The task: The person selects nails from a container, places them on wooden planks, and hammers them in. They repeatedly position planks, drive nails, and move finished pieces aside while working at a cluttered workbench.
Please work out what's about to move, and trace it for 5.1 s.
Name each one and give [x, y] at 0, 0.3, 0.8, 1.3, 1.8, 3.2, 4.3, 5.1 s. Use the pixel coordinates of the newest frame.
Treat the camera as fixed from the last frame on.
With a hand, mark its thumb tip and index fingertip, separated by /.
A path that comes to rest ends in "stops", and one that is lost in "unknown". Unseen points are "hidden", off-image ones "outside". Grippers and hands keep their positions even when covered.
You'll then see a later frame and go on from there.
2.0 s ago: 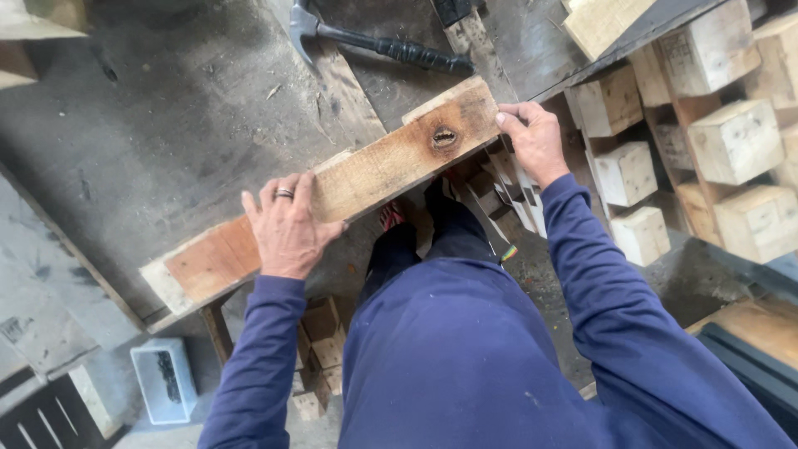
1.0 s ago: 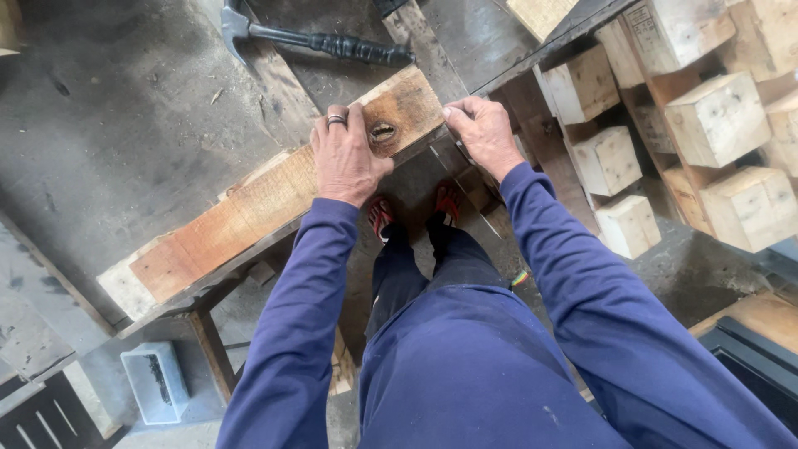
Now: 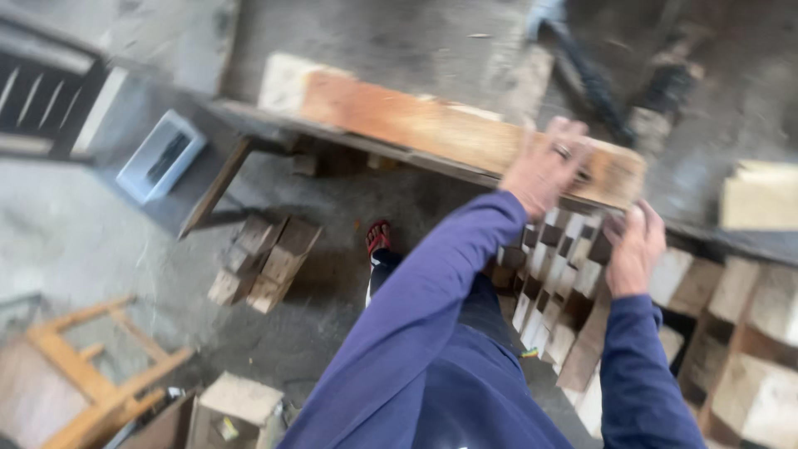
long orange-brown plank with a knot: [471, 137] [439, 165] stops
handful of dark nails: hidden hidden hidden hidden hidden [138, 176] [100, 151] [394, 234]
left hand: [557, 184]/[586, 139] [469, 254]/[472, 227] [221, 219]/[217, 209] [150, 183]/[155, 181] [128, 180]/[134, 179] [112, 178]/[119, 169] [79, 146]/[75, 142] [384, 230]/[394, 227]
right hand: [638, 204]/[638, 195] [491, 246]/[487, 241] [233, 209]/[232, 204] [107, 166]/[95, 156] [127, 176]/[118, 168] [117, 165]/[119, 163] [86, 129]/[83, 127] [405, 243]/[407, 240]

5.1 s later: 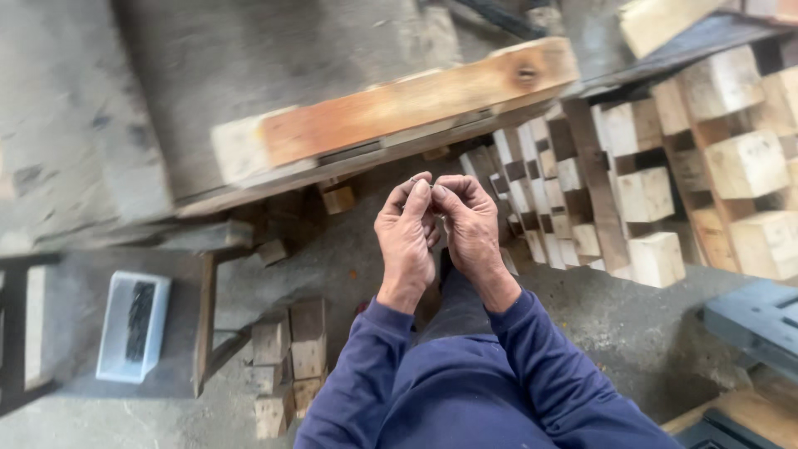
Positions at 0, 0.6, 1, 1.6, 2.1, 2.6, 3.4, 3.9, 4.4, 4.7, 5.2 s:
claw hammer with black grip: [493, 15] [493, 15] outside [634, 145] [570, 176] [554, 177] [577, 156] [608, 164] [590, 179] [561, 172] outside
handful of dark nails: [430, 190] [475, 71] [485, 82] [499, 83] [521, 88] [525, 97] [541, 105] [536, 100] [521, 95] [512, 93] [497, 88]
left hand: [421, 189]/[426, 183] [492, 60]/[486, 69] [495, 73]/[489, 73] [516, 78]/[508, 81] [538, 89]/[533, 88] [542, 97]/[538, 94] [559, 103]/[555, 102] [554, 99]/[557, 88] [517, 135]/[494, 75] [510, 129]/[494, 80] [510, 82]/[500, 65]
right hand: [444, 192]/[443, 189] outside [493, 24]/[492, 3] [591, 186]/[596, 189] [547, 212]/[549, 212] [545, 210]/[541, 216] [568, 192]/[560, 208] [596, 192]/[576, 207] [585, 209]/[563, 222] [559, 197]/[546, 217] [721, 189]/[703, 171]

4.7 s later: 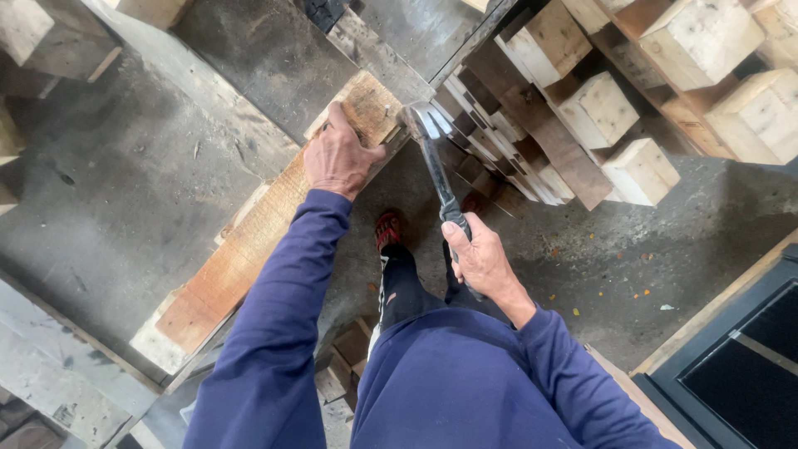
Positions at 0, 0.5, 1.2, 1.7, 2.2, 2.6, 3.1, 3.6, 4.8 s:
claw hammer with black grip: [443, 190] [656, 254] [433, 171] [481, 212] [616, 253] [457, 143] [422, 167] [411, 170] [512, 283]
handful of dark nails: [351, 128] [333, 132] [322, 124] [316, 116] [323, 121] [309, 116] [292, 129] [327, 123] [275, 120]
left hand: [384, 146]/[336, 108] [340, 120]/[322, 105] [324, 103]/[324, 104] [323, 111]/[313, 94] [330, 103]/[322, 107] [318, 96]/[317, 104] [309, 110]/[310, 114] [343, 115]/[334, 105] [274, 104]/[268, 101]
right hand: [447, 227]/[451, 241] [544, 261]/[526, 230] [433, 206]/[435, 211] [455, 208]/[452, 193] [615, 249]/[581, 212] [462, 208]/[469, 209] [430, 209]/[440, 218] [423, 223]/[429, 225] [469, 234]/[449, 217]

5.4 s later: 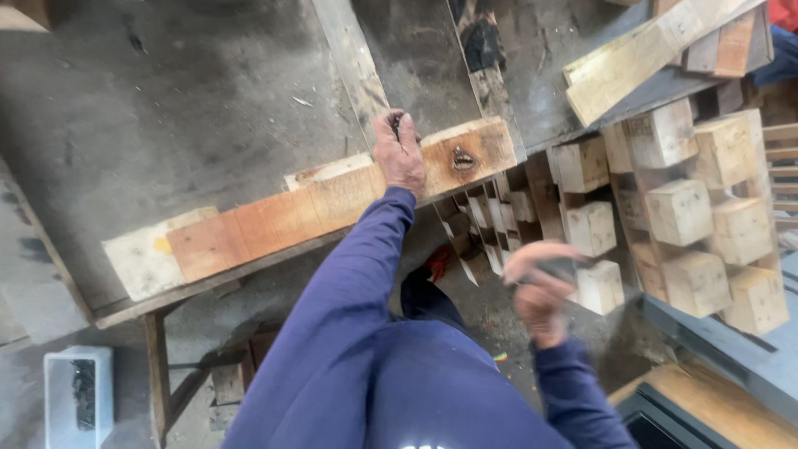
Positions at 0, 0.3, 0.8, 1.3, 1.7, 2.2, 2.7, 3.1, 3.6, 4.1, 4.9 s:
claw hammer with black grip: [557, 268] [753, 319] [582, 171] [496, 219] [482, 150] [397, 70] stops
pale wood block with yellow mark: [155, 254] [155, 254] [155, 254] [155, 254] [155, 254] [155, 254] [161, 239] [160, 243] [215, 235] [226, 230] [213, 233]
left hand: [407, 114]/[403, 113] [410, 115]/[405, 114] [414, 115]/[408, 114] [410, 117]/[411, 112] [396, 111]/[389, 97] [194, 260]/[217, 265] [134, 255]/[139, 244] [145, 258]/[154, 241] [210, 264]/[192, 237] [220, 274]/[183, 223] [215, 276]/[184, 222]
right hand: [530, 248]/[516, 251] [731, 307]/[696, 296] [570, 249]/[545, 242] [493, 256]/[485, 266] [482, 200]/[483, 215] [431, 102]/[441, 78] [271, 276]/[272, 229] [197, 261]/[182, 193] [256, 260]/[235, 191] [298, 250]/[260, 237] [318, 226]/[323, 213]

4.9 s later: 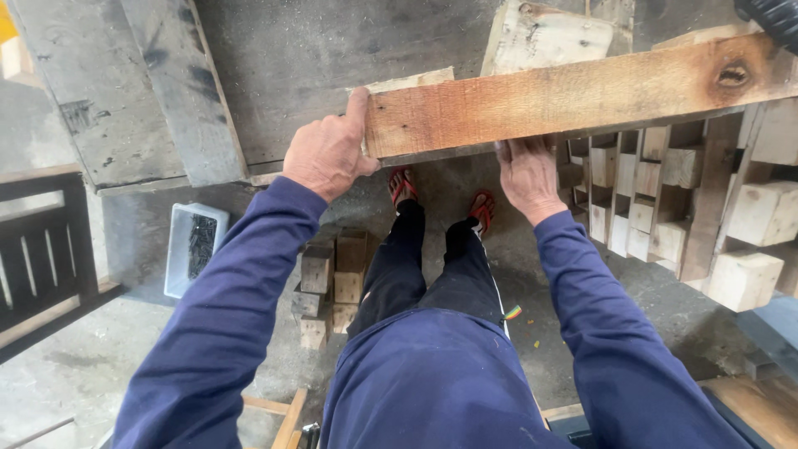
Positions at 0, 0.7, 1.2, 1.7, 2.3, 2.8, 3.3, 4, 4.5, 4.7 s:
long orange-brown plank with a knot: [576, 99] [556, 98] [548, 98] [546, 97] [549, 95] [545, 96] [554, 97] [552, 96] [573, 88] [573, 88]
pale wood block with yellow mark: [403, 106] [401, 103] [408, 101] [407, 101] [409, 103] [406, 100] [407, 101] [406, 99] [410, 81] [410, 81]
pale wood block with brown streaks: [546, 40] [545, 3] stops
left hand: [372, 163]/[358, 89] [375, 172]/[356, 90] [378, 167]/[357, 85] [369, 140]/[366, 133] [368, 127]/[362, 124] [370, 137]/[363, 127] [371, 137]/[364, 126] [377, 138]/[372, 127] [333, 157]/[343, 163] [375, 174]/[384, 158]
right hand: [491, 132]/[496, 118] [428, 135]/[426, 60] [429, 133]/[419, 92] [420, 150]/[429, 59] [433, 155]/[421, 94] [423, 162]/[436, 64] [416, 160]/[445, 43] [411, 150]/[426, 49] [472, 191]/[470, 149] [616, 133]/[622, 99]

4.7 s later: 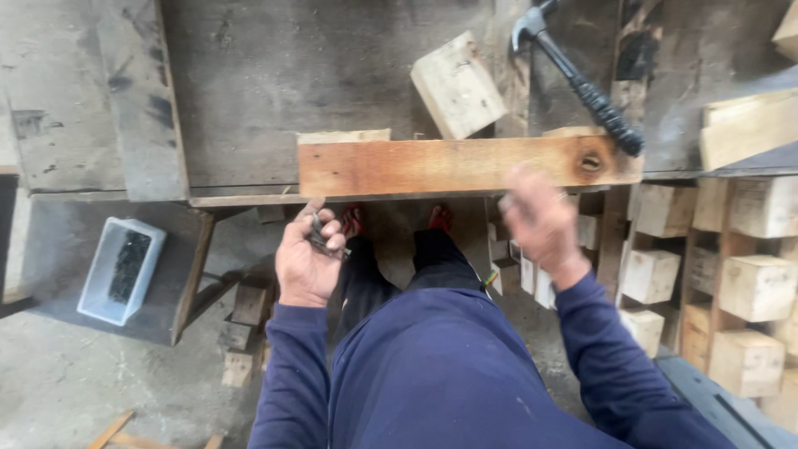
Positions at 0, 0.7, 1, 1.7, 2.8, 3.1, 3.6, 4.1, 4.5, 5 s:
claw hammer with black grip: [574, 77] [587, 54] [506, 196] [441, 229] [432, 217] [458, 224] [444, 150] [451, 154] [455, 237] [447, 237]
handful of dark nails: [323, 237] [381, 210] [347, 213] [352, 145] [370, 156] [337, 147] [316, 151] [296, 154] [281, 157] [299, 165]
left hand: [309, 212]/[320, 200] [358, 190]/[368, 183] [324, 193]/[338, 193] [372, 142]/[367, 131] [386, 157]/[385, 146] [346, 138]/[343, 126] [379, 194]/[345, 133] [377, 199]/[345, 131] [306, 152]/[296, 153] [320, 166]/[313, 160]
right hand: [504, 202]/[506, 176] [588, 106]/[597, 99] [498, 250]/[495, 236] [432, 263]/[432, 263] [429, 263]/[435, 264] [441, 270]/[452, 267] [448, 180]/[456, 195] [458, 170]/[462, 191] [452, 269]/[451, 275] [441, 263]/[443, 271]

